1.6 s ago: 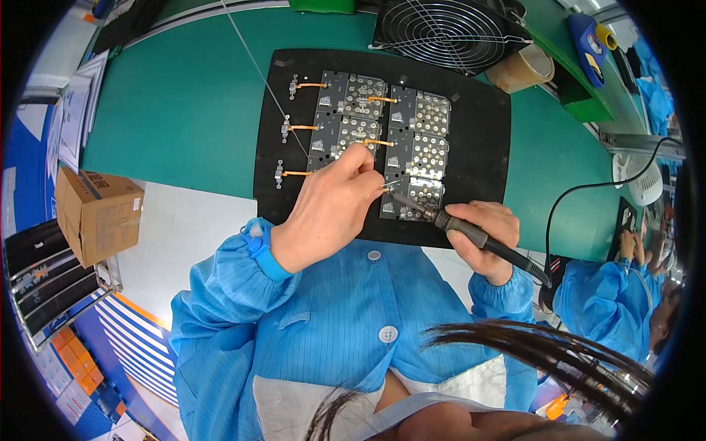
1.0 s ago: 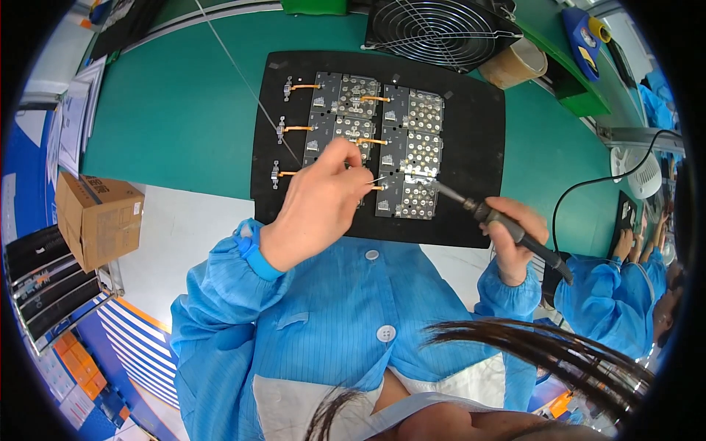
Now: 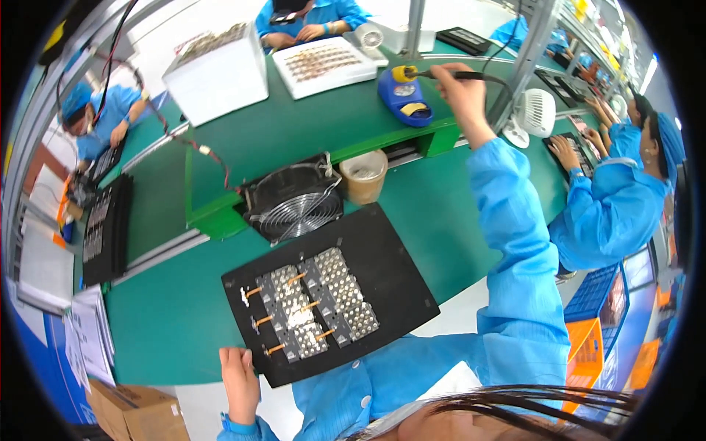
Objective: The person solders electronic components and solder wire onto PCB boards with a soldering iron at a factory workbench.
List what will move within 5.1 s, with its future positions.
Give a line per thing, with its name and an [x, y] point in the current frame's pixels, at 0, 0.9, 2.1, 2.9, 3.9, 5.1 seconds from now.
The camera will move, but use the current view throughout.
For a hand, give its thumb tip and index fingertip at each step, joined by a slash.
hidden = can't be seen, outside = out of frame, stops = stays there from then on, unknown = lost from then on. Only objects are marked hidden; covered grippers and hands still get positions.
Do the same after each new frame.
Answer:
soldering iron: [450, 75] [427, 77] stops
black tray of circuit boards: [329, 295] [324, 299] [202, 335] [141, 205] [185, 179] [185, 179]
stack of black circuit board trays: [107, 228] [107, 228] [107, 228] [107, 228] [108, 241] [117, 247]
left hand: [246, 356]/[244, 358] [218, 371]/[230, 361] [182, 378]/[181, 361] [125, 224]/[129, 220] [110, 297]/[119, 293] [141, 274]/[132, 271]
right hand: [433, 67]/[437, 69] [396, 252]/[391, 230] [289, 326]/[270, 313] [274, 338]/[267, 333] stops

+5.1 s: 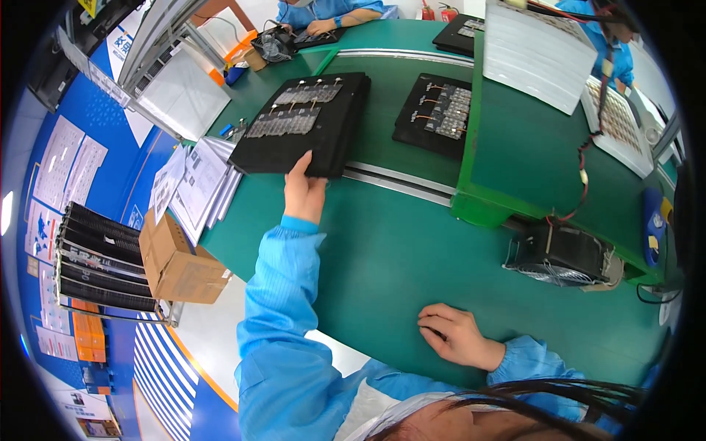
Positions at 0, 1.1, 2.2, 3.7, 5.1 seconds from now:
soldering iron: [673, 226] [673, 226] [673, 226] [673, 226] [602, 352]
solder wire: hidden [303, 154] [303, 154] hidden [455, 255]
stack of black circuit board trays: [303, 121] [355, 278] [466, 339] [480, 332] [487, 336]
left hand: [317, 166]/[306, 155] [368, 361]/[400, 357] [386, 267]/[395, 268] [385, 289]/[396, 281] [483, 379]/[499, 374]
right hand: [424, 333]/[423, 326] [415, 316]/[416, 299] [576, 322]/[569, 316] [655, 257]/[663, 238] [589, 356]/[600, 327]

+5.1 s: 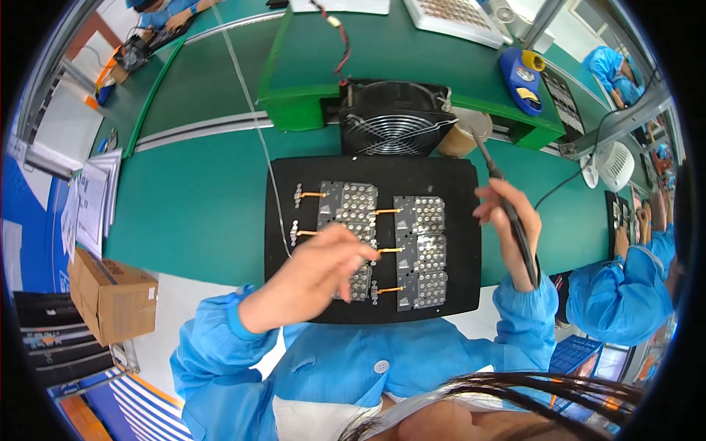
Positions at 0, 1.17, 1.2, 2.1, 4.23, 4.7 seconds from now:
soldering iron: [505, 201] [392, 209] [391, 208] [387, 213] [392, 203] [393, 203]
solder wire: [263, 143] [184, 193] [184, 193] [196, 180] [217, 170] [216, 171]
left hand: [357, 265]/[378, 257] [285, 219]/[286, 212] [285, 220]/[287, 212] [300, 209]/[301, 203] [324, 197]/[322, 191] [323, 197]/[322, 193]
right hand: [492, 211]/[490, 180] [385, 222]/[382, 190] [384, 221]/[381, 190] [385, 224]/[378, 196] [390, 216]/[386, 191] [391, 216]/[386, 191]

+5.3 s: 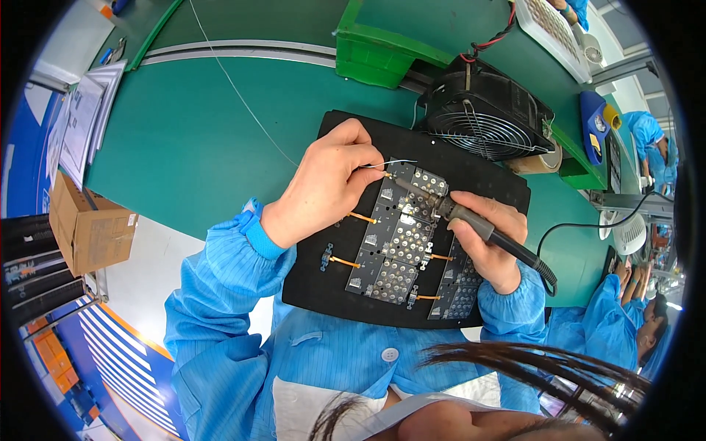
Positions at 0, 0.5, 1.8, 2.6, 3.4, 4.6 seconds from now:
soldering iron: [477, 223] [476, 222] [522, 250] [524, 263] hidden hidden
solder wire: [249, 110] [245, 110] [221, 102] [179, 152] [218, 156] [250, 137]
left hand: [376, 173]/[377, 167] [377, 175]/[376, 167] [361, 171]/[364, 162] [315, 223]/[320, 222] [337, 226]/[342, 223] [364, 207]/[367, 202]
right hand: [452, 224]/[455, 195] [452, 222]/[456, 194] [502, 259]/[505, 230] [505, 255]/[525, 233] unknown

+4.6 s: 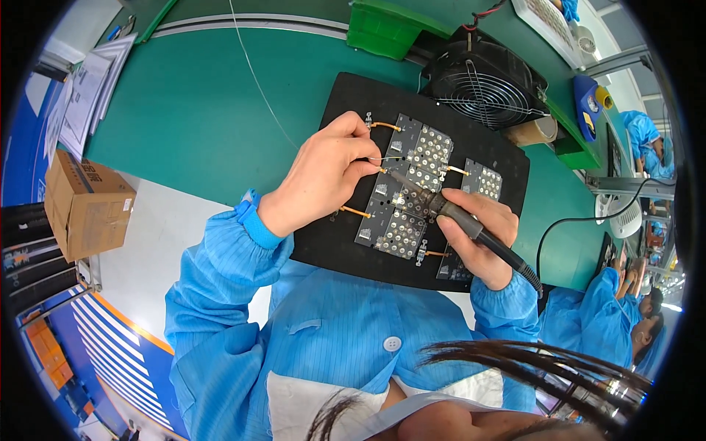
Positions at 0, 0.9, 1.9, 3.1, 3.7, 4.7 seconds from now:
soldering iron: hidden [465, 221] [468, 222] [521, 225] [467, 221] [472, 219]
solder wire: [263, 94] [257, 96] [256, 98] [246, 99] [256, 99] [263, 98]
left hand: [371, 166]/[374, 159] [372, 168]/[372, 162] [372, 170]/[372, 162] [340, 175]/[344, 171] [349, 181]/[350, 175] [354, 180]/[357, 176]

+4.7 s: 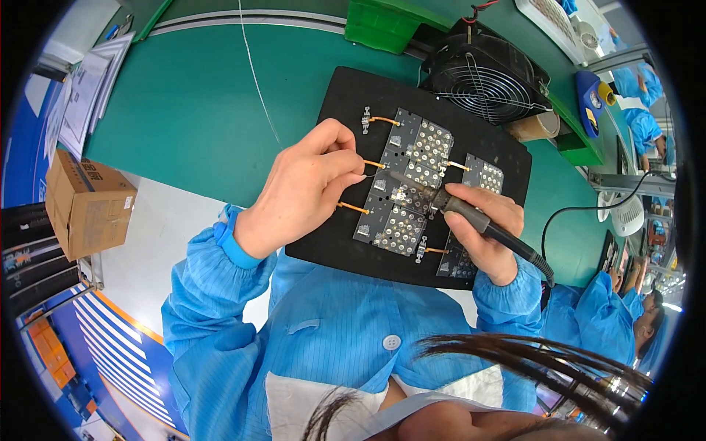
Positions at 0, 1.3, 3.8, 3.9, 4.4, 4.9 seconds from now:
soldering iron: [472, 215] [450, 261] [455, 256] [455, 256] [459, 259] [535, 258]
solder wire: [259, 94] [257, 110] [260, 113] [261, 113] [240, 84] [161, 97]
left hand: [353, 176]/[355, 171] [353, 208]/[352, 206] [354, 208]/[355, 202] [353, 208]/[354, 202] [348, 209]/[352, 203] [272, 173]/[274, 172]
right hand: [444, 217]/[450, 187] [426, 258]/[431, 234] [430, 257]/[435, 230] [429, 257]/[434, 230] [431, 259]/[438, 231] [514, 252]/[525, 227]

